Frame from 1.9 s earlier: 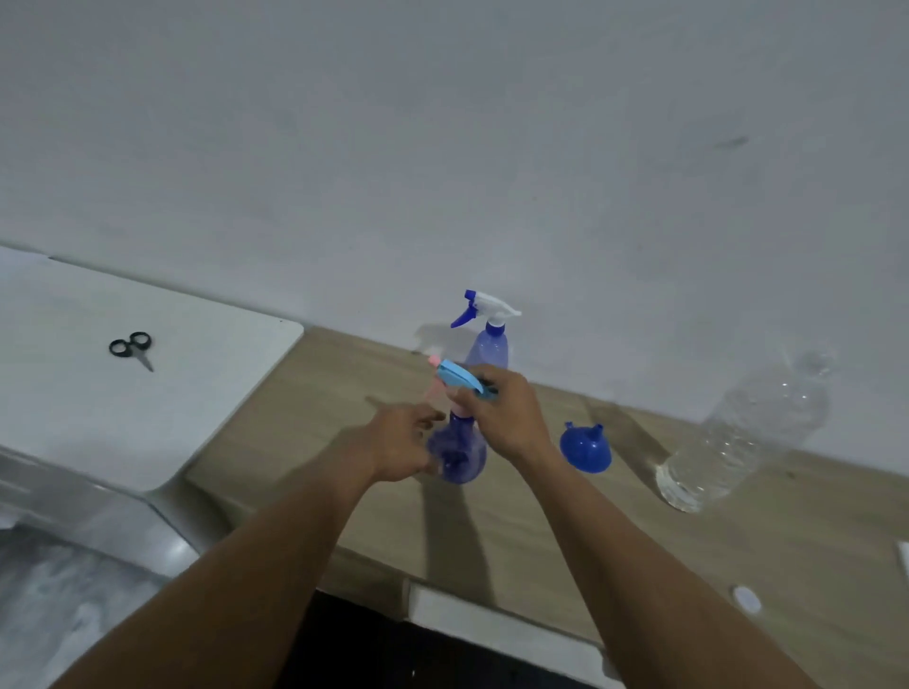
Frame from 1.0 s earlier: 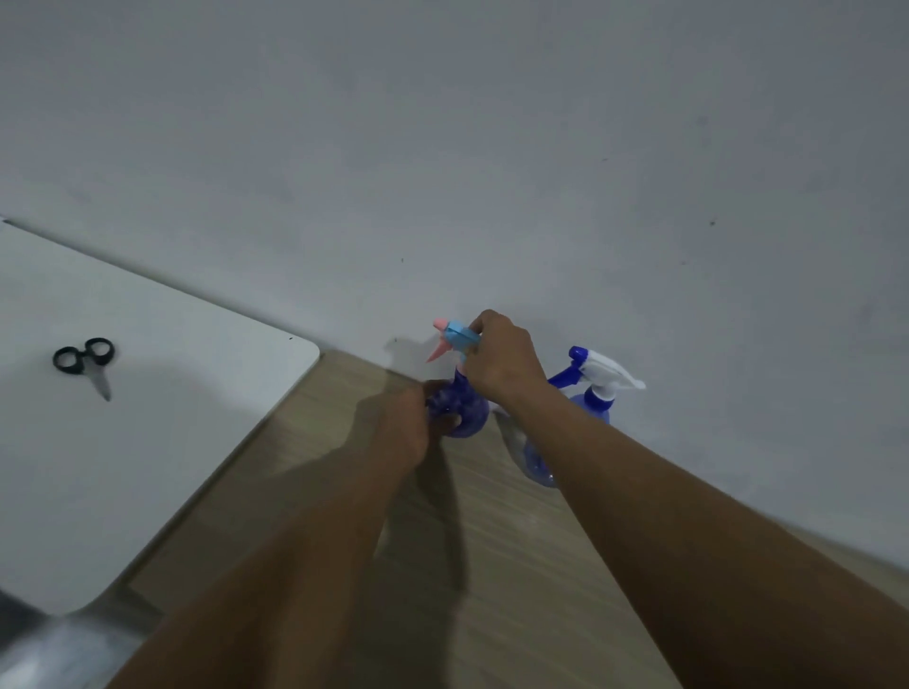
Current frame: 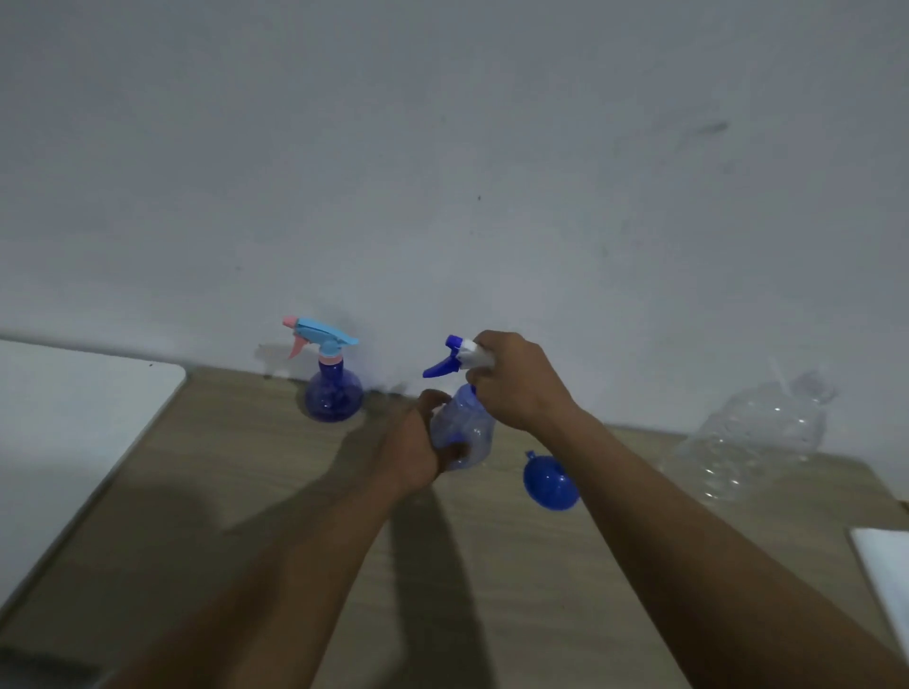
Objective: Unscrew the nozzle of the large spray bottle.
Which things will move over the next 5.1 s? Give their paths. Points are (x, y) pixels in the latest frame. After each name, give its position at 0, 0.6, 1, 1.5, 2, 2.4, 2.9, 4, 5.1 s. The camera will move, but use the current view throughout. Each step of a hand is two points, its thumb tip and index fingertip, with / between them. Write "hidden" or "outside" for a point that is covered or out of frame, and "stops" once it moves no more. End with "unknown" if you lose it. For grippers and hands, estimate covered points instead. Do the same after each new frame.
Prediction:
large translucent blue spray bottle: (462, 429) (621, 615) (600, 610) (594, 606) (577, 593) (571, 593) (574, 589) (570, 590) (539, 565)
white and blue spray nozzle with tube: (470, 357) (676, 545) (661, 566) (655, 563) (646, 557) (640, 553) (648, 553) (631, 550) (749, 465)
left hand: (471, 448)/(453, 403) (627, 649)/(620, 565) (597, 644)/(601, 574) (593, 628)/(599, 577) (582, 626)/(589, 567) (576, 617)/(581, 554) (583, 609)/(598, 573) (582, 613)/(570, 548) (539, 602)/(551, 525)
right hand: (478, 375)/(470, 364) (651, 563)/(683, 521) (633, 577)/(654, 562) (625, 570)/(641, 550) (606, 568)/(631, 532) (607, 562)/(631, 537) (608, 561)/(630, 535) (614, 550)/(630, 499) (726, 466)/(739, 436)

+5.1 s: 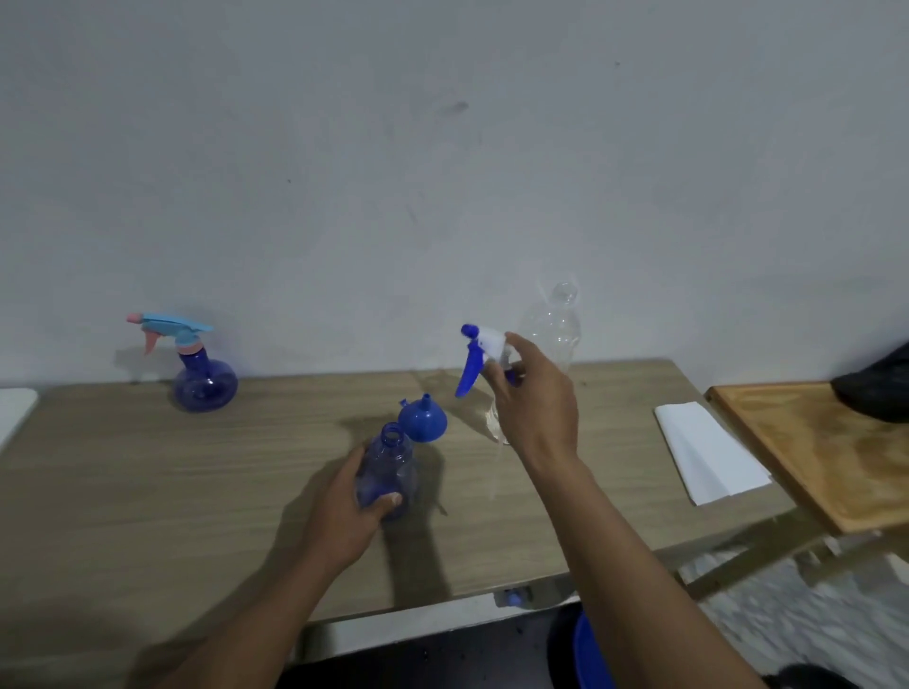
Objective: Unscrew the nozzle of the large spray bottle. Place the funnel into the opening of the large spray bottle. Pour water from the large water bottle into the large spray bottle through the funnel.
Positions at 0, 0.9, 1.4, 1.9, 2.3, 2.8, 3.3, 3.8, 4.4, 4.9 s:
large translucent blue spray bottle: (388, 472) (386, 472) (387, 475) (387, 474) (387, 476) (382, 485) (385, 483) (387, 483) (413, 477) (411, 477)
white and blue spray nozzle with tube: (487, 345) (458, 472) (457, 480) stops
blue plastic funnel: (422, 419) (422, 419) (415, 417) (437, 386) (396, 393) (391, 418) stops
left hand: (396, 502)/(389, 436) (396, 500)/(382, 443) (395, 502)/(376, 450) (401, 503)/(383, 447) (397, 505)/(378, 447) (395, 505)/(379, 450) (390, 505)/(377, 449) (415, 481)/(334, 413) (435, 428)/(365, 380) (427, 428)/(378, 390)
right hand: (490, 355)/(503, 334) (469, 475)/(479, 446) (416, 437)/(417, 395) (425, 388)/(449, 360) (396, 415)/(417, 374) (375, 455)/(413, 385) (375, 447)/(403, 393) (449, 392)/(481, 356) (512, 353)/(569, 300) (512, 345)/(531, 267)

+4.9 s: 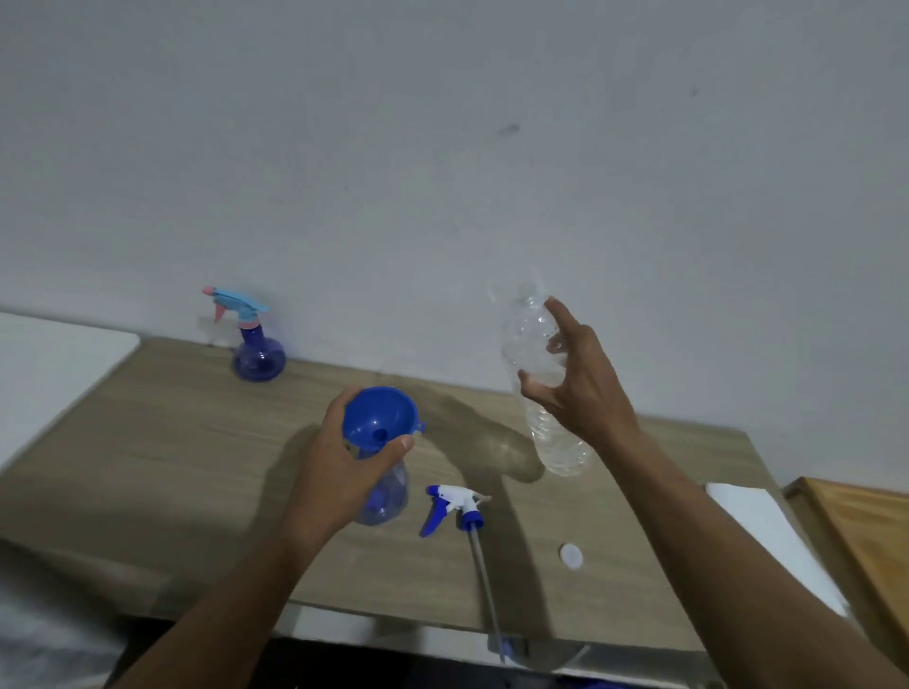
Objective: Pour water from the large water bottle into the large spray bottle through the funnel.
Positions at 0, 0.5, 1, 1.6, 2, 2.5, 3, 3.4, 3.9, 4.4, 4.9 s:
large translucent blue spray bottle: (381, 484) (365, 489) (356, 493) (351, 491) (351, 492) (349, 496) (350, 496) (360, 491) (370, 487) (367, 488) (369, 479)
large clear water bottle: (544, 381) (531, 400) (517, 398) (514, 394) (514, 394) (523, 395) (524, 405) (507, 432) (517, 400) (519, 389) (519, 389)
left hand: (408, 440)/(372, 393) (407, 437)/(370, 391) (403, 437)/(367, 390) (401, 439)/(374, 393) (401, 440)/(372, 392) (401, 440)/(370, 392) (400, 443)/(374, 395) (403, 439)/(371, 392) (403, 439)/(372, 394) (405, 438)/(373, 392) (399, 481)/(368, 428)
right hand: (519, 375)/(549, 297) (521, 403)/(474, 333) (516, 402)/(441, 352) (511, 406)/(432, 358) (500, 406)/(426, 360) (505, 404)/(432, 357) (507, 419)/(434, 369) (490, 429)/(462, 353) (502, 394)/(558, 339) (501, 395)/(585, 337) (364, 425)/(412, 348)

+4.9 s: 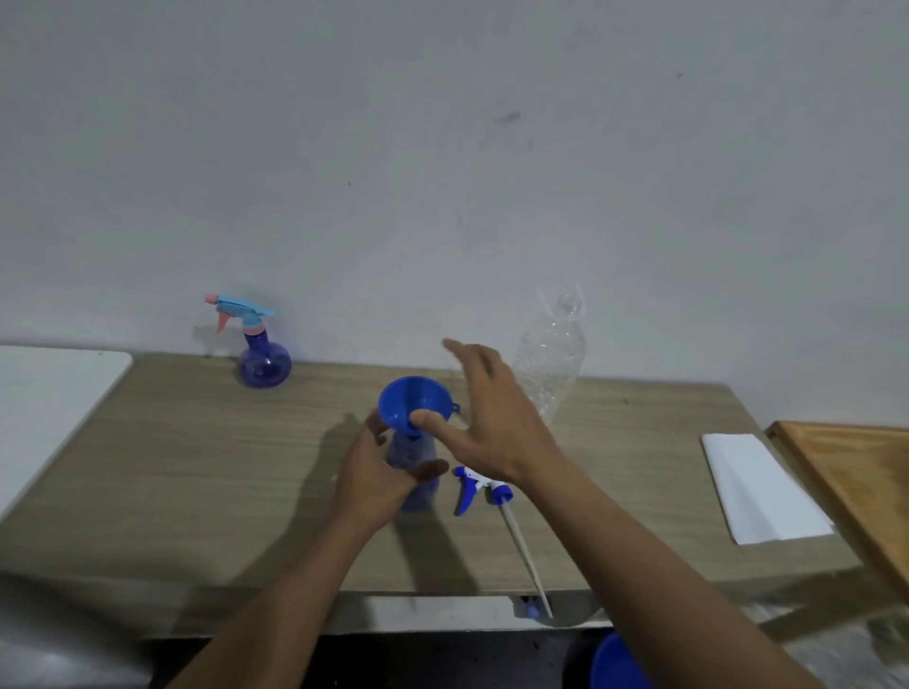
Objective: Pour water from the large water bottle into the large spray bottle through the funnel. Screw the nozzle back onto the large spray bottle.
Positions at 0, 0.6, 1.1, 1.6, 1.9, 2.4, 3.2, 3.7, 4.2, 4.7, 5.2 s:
white and blue spray nozzle with tube: (480, 482) (480, 482) (480, 482) (480, 482) (472, 473) (479, 434) (414, 277) (399, 396) (390, 404) (402, 397) (413, 399)
blue plastic funnel: (416, 405) (442, 389) (448, 392) (438, 421) (440, 429) stops
left hand: (442, 464)/(402, 418) (427, 461)/(409, 429) (424, 469)/(408, 428) (421, 467)/(405, 423) (418, 473)/(400, 429) (420, 477)/(404, 434) (412, 484)/(399, 441) (421, 474)/(398, 433) (419, 476)/(401, 435) stops
right hand: (416, 412)/(449, 336) (430, 412)/(422, 360) (435, 410)/(458, 377) (435, 443)/(456, 411) (474, 475)/(478, 453) (482, 452)/(495, 429) (418, 298)/(452, 273) (400, 415)/(411, 389) (396, 426)/(401, 406) (399, 434)/(402, 424) (394, 433)/(409, 420)

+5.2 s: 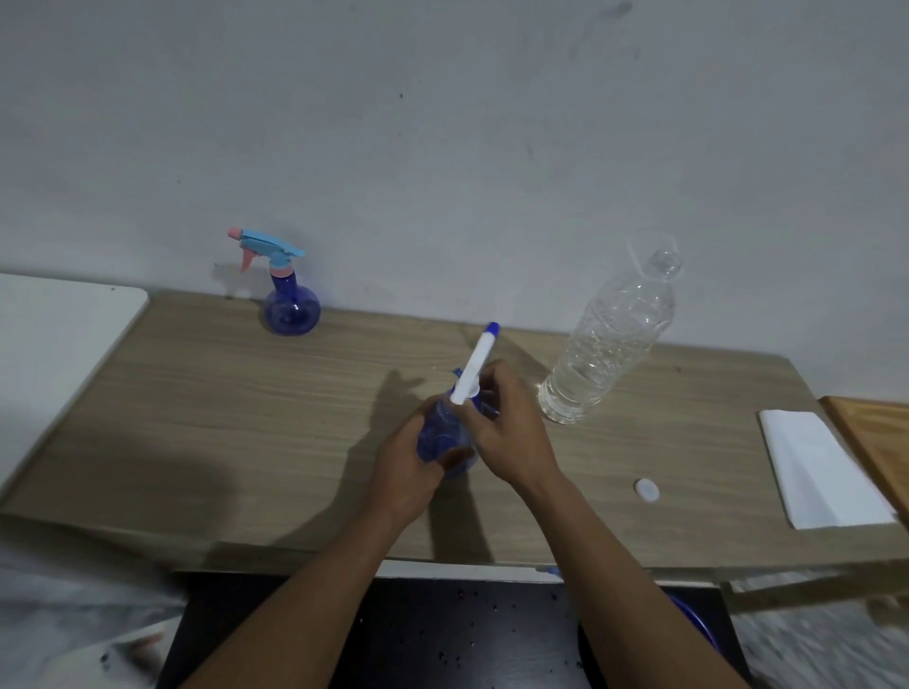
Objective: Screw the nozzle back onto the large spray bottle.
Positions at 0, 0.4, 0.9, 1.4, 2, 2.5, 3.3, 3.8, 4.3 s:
large translucent blue spray bottle: (446, 436) (447, 439) (447, 439) (446, 439) (448, 443) (475, 496) (541, 653) (574, 668) (576, 670)
white and blue spray nozzle with tube: (476, 365) (476, 367) (479, 368) (480, 370) (485, 373) (475, 376) (458, 538) (484, 553) (485, 553)
left hand: (468, 452)/(451, 404) (468, 455)/(453, 408) (464, 458)/(455, 410) (461, 463)/(449, 414) (442, 449)/(451, 426) (359, 460)/(325, 418) (251, 479)/(215, 438) (253, 504)/(216, 458) (248, 506)/(212, 461)
right hand: (449, 400)/(465, 386) (445, 401)/(471, 391) (453, 404)/(468, 388) (455, 407)/(464, 390) (449, 392)/(490, 368) (448, 393)/(453, 392) (419, 544)/(437, 538) (438, 558)/(455, 567) (439, 558)/(460, 570)

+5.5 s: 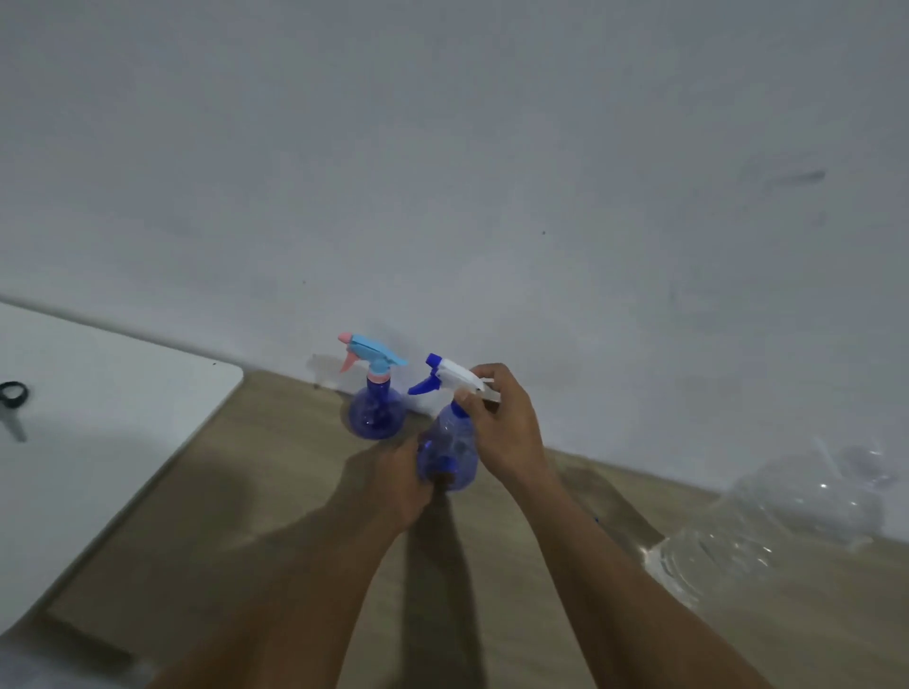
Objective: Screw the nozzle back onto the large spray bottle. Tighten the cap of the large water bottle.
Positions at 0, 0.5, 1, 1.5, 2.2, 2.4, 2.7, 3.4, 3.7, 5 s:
large translucent blue spray bottle: (449, 449) (461, 423) (474, 427) stops
white and blue spray nozzle with tube: (457, 378) (467, 355) (485, 362) stops
large clear water bottle: (774, 520) (774, 520) (774, 520) (774, 520) (774, 520) (776, 524) (786, 543) (793, 538) (793, 539) (790, 545)
white bottle cap: hidden hidden hidden hidden (789, 687) outside outside (847, 439) (862, 448) (859, 462)
left hand: (443, 473)/(433, 444) (464, 449)/(444, 423) (472, 463)/(462, 442) (664, 573)/(654, 498) (761, 561)/(700, 468) (784, 587)/(714, 497) (823, 587)/(729, 488) (837, 576)/(746, 473) (837, 576)/(753, 477) (840, 578)/(751, 481)
right hand: (467, 394)/(468, 382) (476, 373)/(483, 355) (527, 418)/(553, 381) (735, 654)/(746, 612) outside outside outside (879, 458)/(845, 419) (890, 462)/(859, 426) (879, 467)/(872, 464)

